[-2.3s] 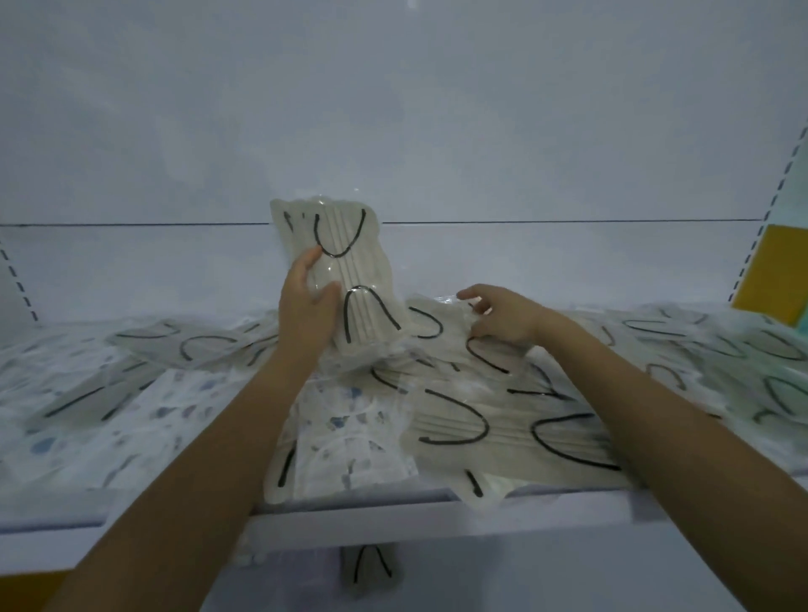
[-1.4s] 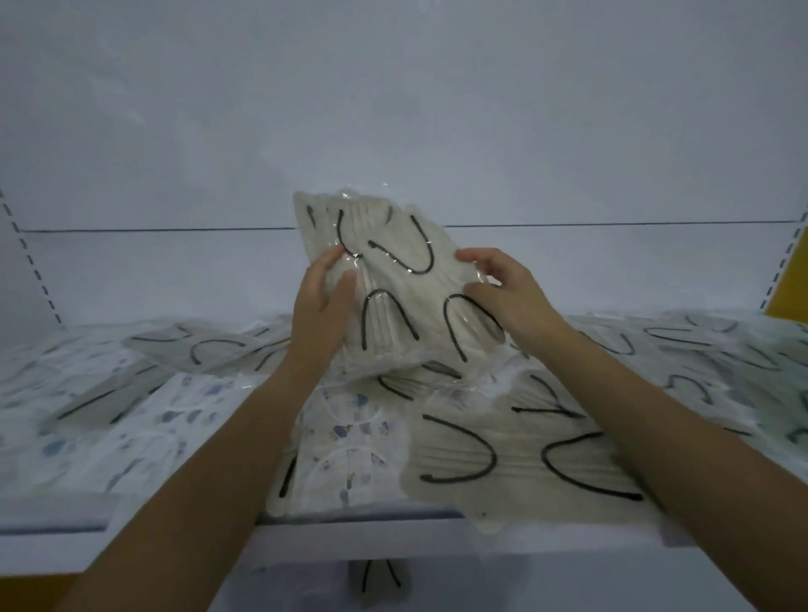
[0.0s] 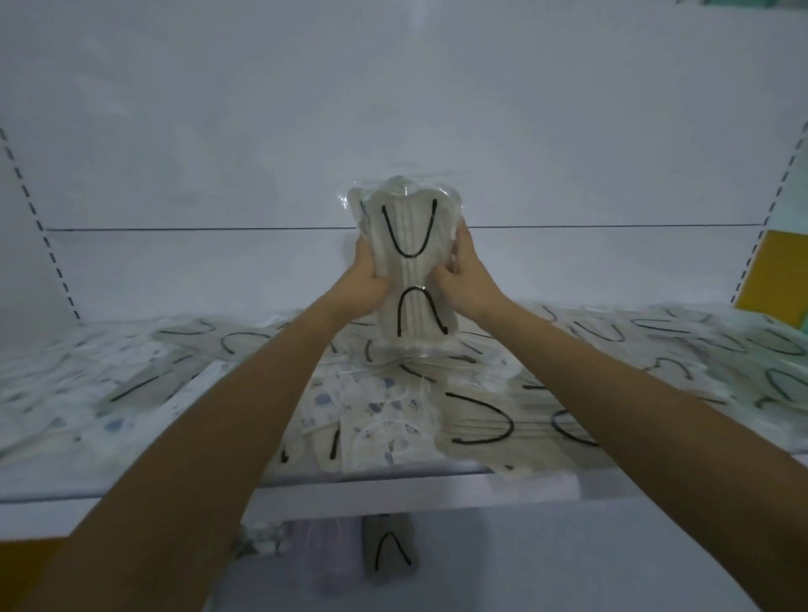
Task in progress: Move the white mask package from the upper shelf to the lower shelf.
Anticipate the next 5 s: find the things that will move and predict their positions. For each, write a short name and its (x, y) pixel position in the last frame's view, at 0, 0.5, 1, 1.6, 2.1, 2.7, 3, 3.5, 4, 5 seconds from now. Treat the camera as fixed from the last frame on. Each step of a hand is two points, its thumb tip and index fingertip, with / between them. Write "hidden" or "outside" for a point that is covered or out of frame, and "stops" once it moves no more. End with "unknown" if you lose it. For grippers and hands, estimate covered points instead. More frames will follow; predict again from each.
stack of white mask packages with black ear loops: (410, 268) (408, 277) (378, 309) outside outside (396, 514) (389, 520) stops
left hand: (389, 279)/(374, 233) (385, 289)/(355, 227) (319, 340)/(257, 226) outside outside (381, 562)/(378, 544) (389, 611)/(374, 557) (390, 600)/(369, 557) outside (527, 444)/(511, 373)
right hand: (431, 271)/(453, 217) (434, 281)/(464, 226) (438, 347)/(477, 231) outside outside (406, 520)/(411, 500) (389, 526)/(397, 502) (400, 553)/(403, 521) outside (610, 472)/(567, 371)

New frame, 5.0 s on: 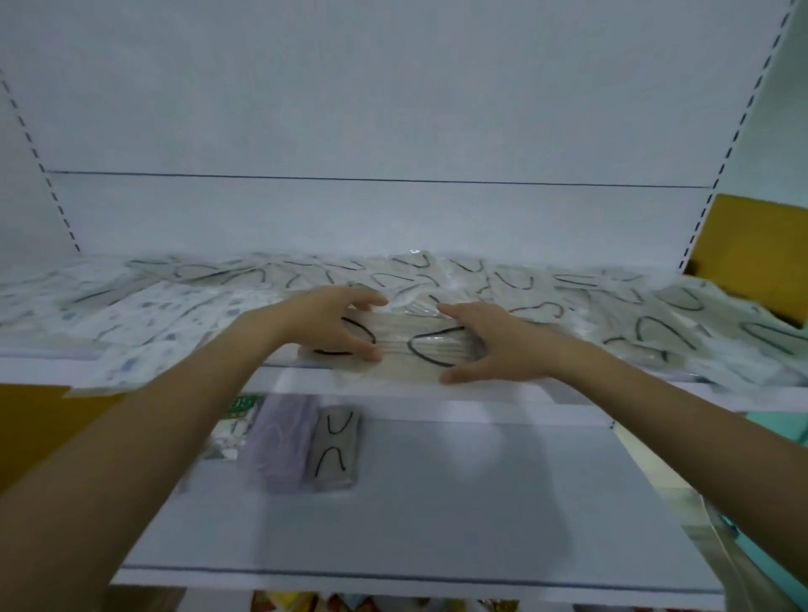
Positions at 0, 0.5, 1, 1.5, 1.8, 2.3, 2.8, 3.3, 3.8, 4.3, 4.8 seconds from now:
stack of white mask packages with black ear loops: (394, 343) (392, 262) (404, 311) (418, 265) (408, 246) (354, 268) (316, 260) (405, 248) (411, 248) (412, 252) (398, 220)
left hand: (380, 352)/(389, 300) (362, 246)/(362, 232) (389, 269)/(391, 234) (412, 250)/(403, 213) (392, 249)/(399, 215) (339, 261)/(343, 232) (301, 256)/(305, 226) (384, 222)/(375, 193) (386, 244)/(393, 204) (385, 245)/(397, 213) (381, 205)/(386, 184)
right hand: (439, 377)/(433, 300) (470, 266)/(505, 216) (407, 270)/(383, 200) (448, 243)/(442, 218) (494, 248)/(486, 223) (463, 347)/(456, 296) (452, 310)/(435, 267) (438, 251)/(442, 223) (546, 326)/(549, 290) (527, 313)/(552, 284) (563, 254)/(578, 191)

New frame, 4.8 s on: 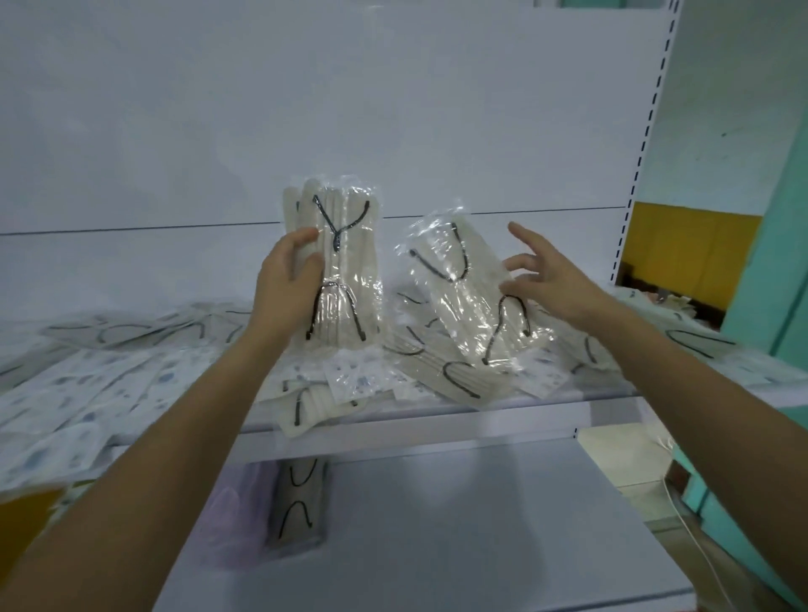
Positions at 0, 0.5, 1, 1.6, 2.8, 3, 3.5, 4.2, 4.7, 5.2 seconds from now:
stack of white mask packages with black ear loops: (336, 265) (378, 280) (348, 269) (286, 282) (184, 269) (136, 277) (169, 262) (187, 264) (216, 286) (234, 272)
left hand: (316, 253)/(320, 230) (371, 278)/(374, 234) (333, 283)/(319, 239) (263, 290)/(262, 248) (162, 282)/(136, 234) (114, 286)/(92, 243) (155, 264)/(146, 228) (176, 262)/(172, 230) (220, 271)/(226, 233) (222, 287)/(165, 212)
right hand: (500, 285)/(506, 224) (417, 227)/(408, 149) (389, 264)/(415, 188) (427, 379)/(443, 318) (377, 276)/(377, 245) (351, 315)/(352, 290) (318, 312)/(329, 285) (344, 284)/(349, 247) (245, 245)/(209, 181) (258, 262)/(292, 201)

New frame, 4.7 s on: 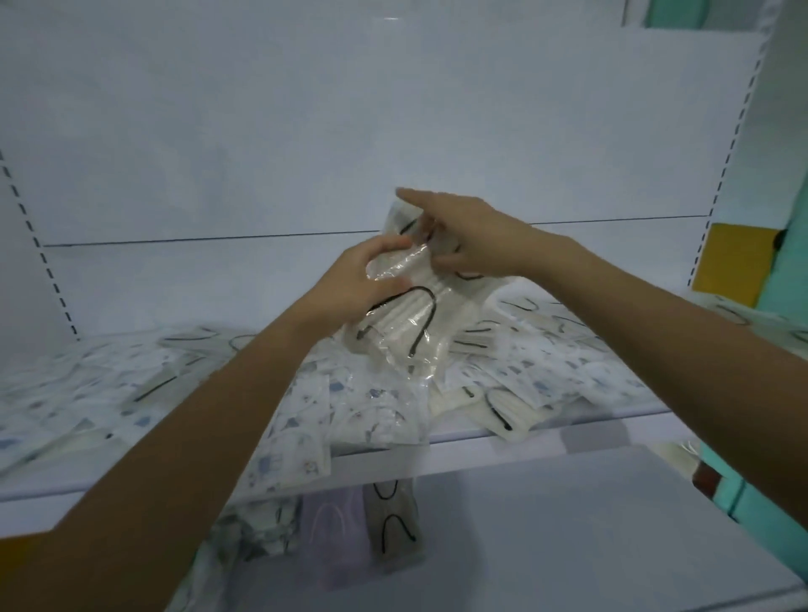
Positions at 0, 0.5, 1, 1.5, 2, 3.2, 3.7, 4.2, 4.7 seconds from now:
stack of white mask packages with black ear loops: (410, 293) (432, 277) (438, 267) (420, 575) outside (392, 507) (400, 519) stops
left hand: (415, 277)/(414, 239) (410, 293)/(357, 219) (408, 277)/(400, 231) (377, 597)/(365, 504) outside (384, 553)/(372, 527) outside (487, 476)/(482, 406) (412, 331)/(399, 303)
right hand: (434, 251)/(400, 188) (454, 268)/(482, 208) (475, 269)/(478, 228) (476, 534)/(445, 474) outside (404, 514)/(407, 486) outside/(412, 605) (560, 493)/(530, 423) (524, 299)/(505, 274)

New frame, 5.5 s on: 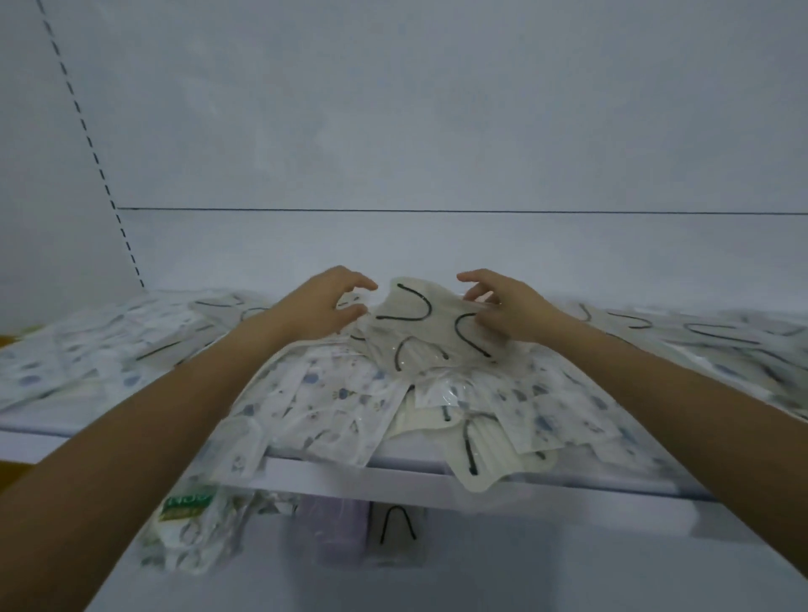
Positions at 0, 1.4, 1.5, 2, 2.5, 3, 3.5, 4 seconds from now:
stack of white mask packages with black ear loops: (436, 322) (364, 308) (365, 307) (312, 280) (320, 252) (298, 252) (260, 261) (268, 238)
left hand: (364, 305)/(374, 284) (352, 250)/(363, 244) (368, 278)/(380, 247) (281, 267)/(295, 246) (301, 263)/(303, 228) (279, 264)/(270, 220) (243, 276)/(247, 248) (233, 234)/(227, 202)
right hand: (477, 312)/(457, 278) (411, 274)/(372, 205) (397, 264)/(369, 186) (454, 341)/(465, 301) (463, 271)/(475, 229) (412, 294)/(434, 256) (432, 332)/(418, 290) (338, 253)/(332, 203)

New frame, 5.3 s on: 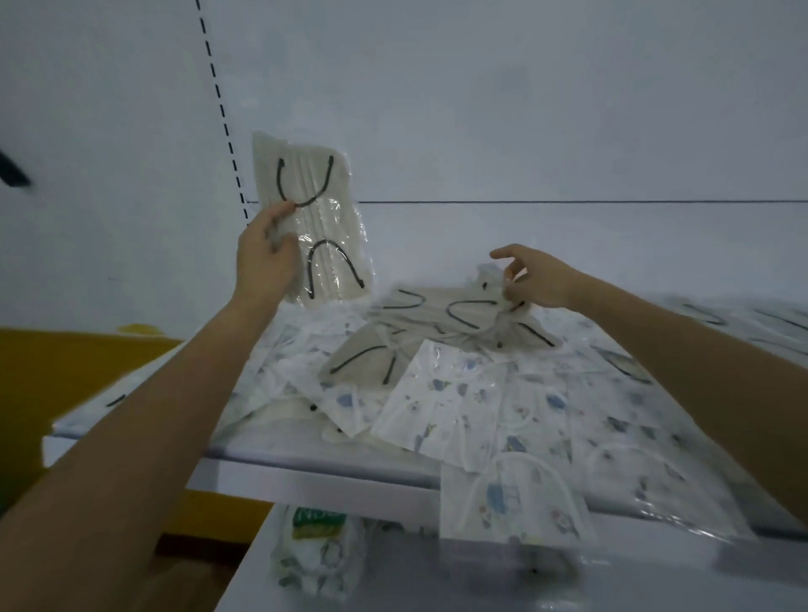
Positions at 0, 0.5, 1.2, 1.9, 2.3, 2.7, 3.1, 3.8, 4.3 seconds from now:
stack of white mask packages with black ear loops: (313, 225) (370, 248) (406, 217) (409, 234) (418, 249) (416, 263) (427, 299) (526, 364) outside
left hand: (286, 239)/(295, 206) (338, 259)/(353, 226) (373, 218)/(386, 183) (373, 235)/(406, 234) (385, 275)/(337, 168) (370, 269)/(331, 193) (390, 308)/(345, 227) (418, 380)/(400, 208) outside
right hand: (505, 289)/(491, 254) (486, 343)/(498, 299) (536, 218)/(542, 156) (466, 196)/(486, 142) (458, 248)/(548, 179) (466, 272)/(490, 206) (473, 303)/(525, 221) (639, 373)/(715, 198) outside

